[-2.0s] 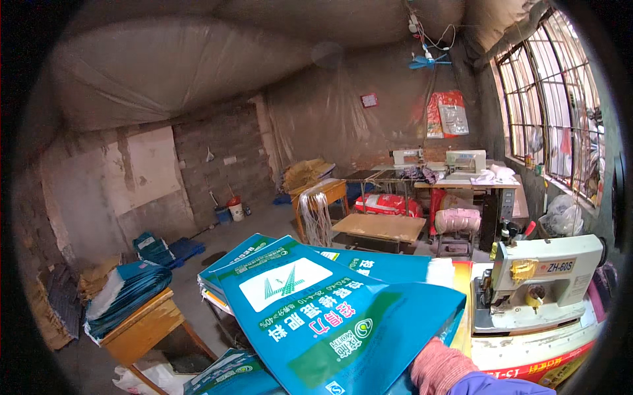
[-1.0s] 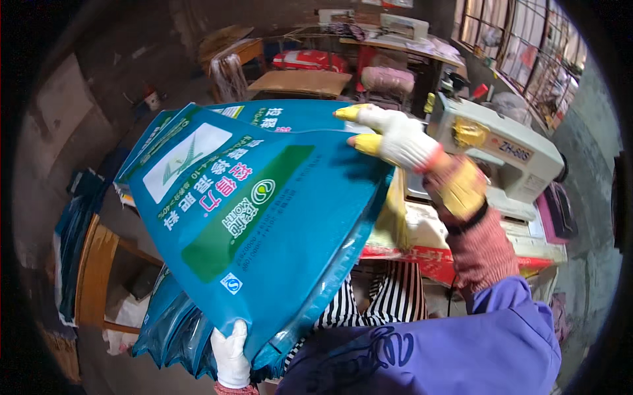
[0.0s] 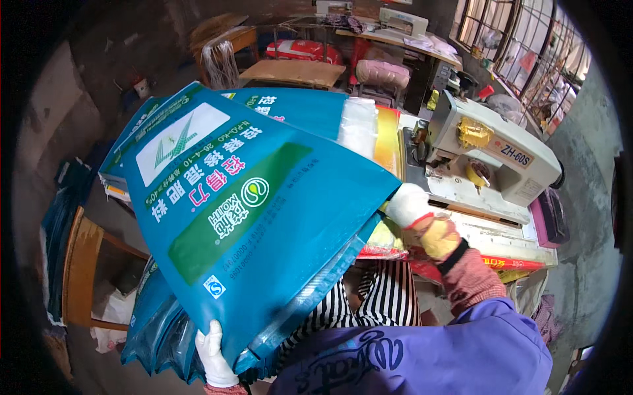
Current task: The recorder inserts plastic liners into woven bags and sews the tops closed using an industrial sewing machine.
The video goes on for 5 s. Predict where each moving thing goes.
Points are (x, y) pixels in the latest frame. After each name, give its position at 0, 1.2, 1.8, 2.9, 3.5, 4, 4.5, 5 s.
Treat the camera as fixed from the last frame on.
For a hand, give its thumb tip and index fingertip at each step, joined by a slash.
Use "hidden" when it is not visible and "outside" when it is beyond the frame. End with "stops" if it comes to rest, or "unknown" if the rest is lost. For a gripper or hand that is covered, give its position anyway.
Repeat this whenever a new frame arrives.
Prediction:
teal woven fertilizer bag with clear liner: (249, 209) (137, 280) (185, 303) (249, 279) (249, 279) (249, 279) hidden hidden
teal woven fertilizer bag with clear liner: (292, 109) (292, 109) (292, 109) (277, 143) (286, 135) (278, 132) (281, 136) (292, 145)
left hand: (212, 323)/(217, 311) (161, 360)/(169, 362) (251, 382)/(255, 384) (302, 162)/(301, 163) (343, 184)/(340, 176) (251, 98)/(253, 103) (243, 170)/(217, 167) (316, 247)/(319, 241)
right hand: (378, 199)/(390, 192) (200, 250)/(207, 247) (256, 261)/(264, 258) (371, 140)/(361, 144) (338, 147)/(343, 156) (352, 160)/(354, 157) (343, 106)/(325, 108) (287, 129)/(302, 122)

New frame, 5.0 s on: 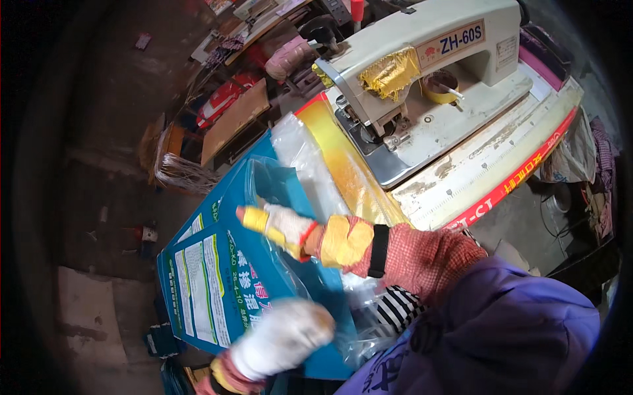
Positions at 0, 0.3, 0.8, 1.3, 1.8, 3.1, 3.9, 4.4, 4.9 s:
teal woven fertilizer bag with clear liner: (252, 265) (268, 294) (264, 282) (300, 254) (289, 256) (363, 263) (321, 202) (292, 167) (280, 194)
left hand: (328, 337)/(327, 331) (256, 171)/(253, 153) (209, 179)/(210, 186) (226, 76)/(224, 74) (247, 78)/(241, 77) (327, 141)/(337, 132) (284, 82)/(281, 74) (420, 227)/(429, 197) (319, 317)/(283, 296)
right hand: (241, 246)/(251, 213) (246, 274)/(246, 242) (283, 282)/(288, 272) (438, 282)/(436, 282) (394, 220)/(385, 190) (471, 258)/(461, 246) (402, 172)/(403, 175) (392, 165)/(386, 162) (384, 179)/(377, 175)

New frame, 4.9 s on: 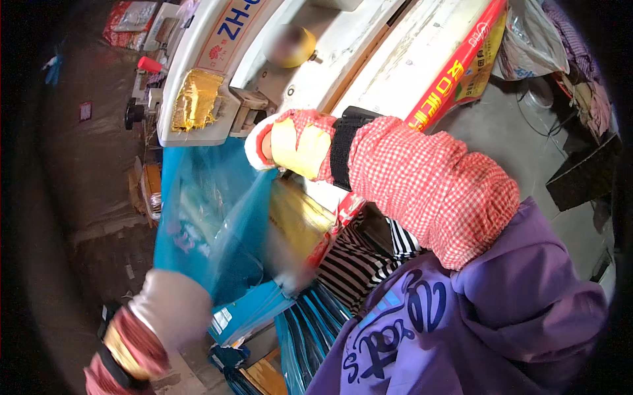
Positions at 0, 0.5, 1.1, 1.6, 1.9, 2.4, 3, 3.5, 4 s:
teal woven fertilizer bag with clear liner: (213, 212) (227, 221) (204, 204) (200, 219) (194, 218) (222, 227) (247, 235) (217, 193) (211, 218)
left hand: (217, 317)/(195, 307) (318, 320)/(312, 315) (235, 303)/(230, 301) (262, 327)/(260, 320) (327, 298)/(318, 290) (309, 337)/(301, 336) (381, 337)/(375, 324) (300, 287)/(308, 255) (329, 289)/(319, 286)
right hand: (280, 167)/(274, 164) (277, 183)/(273, 166) (275, 176)/(281, 170) (282, 143)/(295, 153) (272, 155)/(284, 170) (271, 188)/(277, 183) (283, 187)/(289, 178) (321, 187)/(322, 175) (288, 176)/(292, 170)

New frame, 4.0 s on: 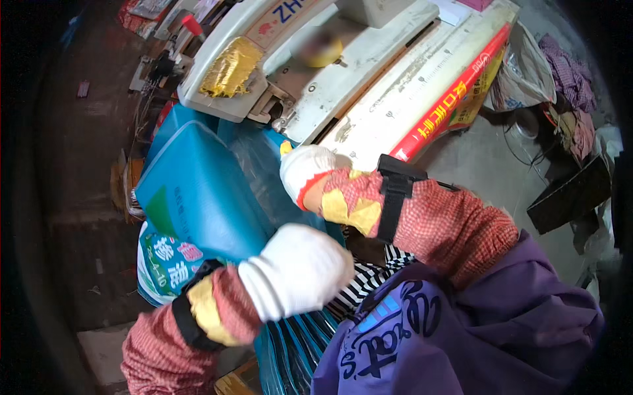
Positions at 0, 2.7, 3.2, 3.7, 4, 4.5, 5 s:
teal woven fertilizer bag with clear liner: (213, 197) (181, 331) (181, 369) outside (205, 385) (197, 371) (246, 393)
left hand: (342, 279)/(331, 276) (298, 348)/(300, 338) (321, 372)/(316, 367) (329, 369)/(329, 360) (289, 380)/(295, 376) outside (364, 375)/(368, 372)
right hand: (294, 170)/(298, 166) (257, 174)/(248, 157) (259, 249)/(256, 245) (280, 287)/(284, 281) (258, 225)/(243, 209) (228, 294)/(229, 289) (305, 299)/(306, 296)

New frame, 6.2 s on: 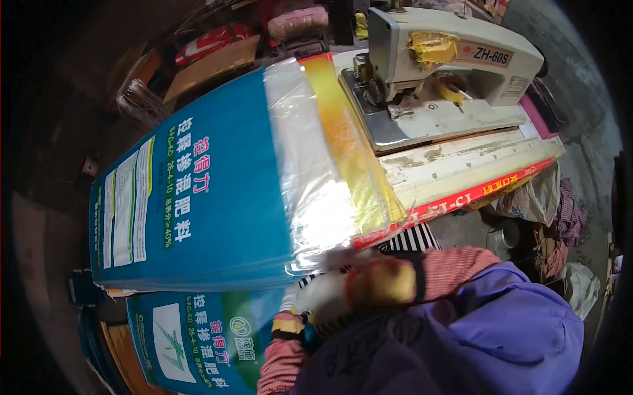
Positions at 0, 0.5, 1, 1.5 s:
teal woven fertilizer bag with clear liner: (213, 188) (204, 184) stops
left hand: (309, 290)/(307, 281) (296, 183)/(290, 166) (279, 183)/(283, 182) (284, 174)/(279, 173)
right hand: (309, 315)/(315, 306) (337, 274)/(331, 272) (288, 136)/(305, 154) (278, 146)/(295, 156)

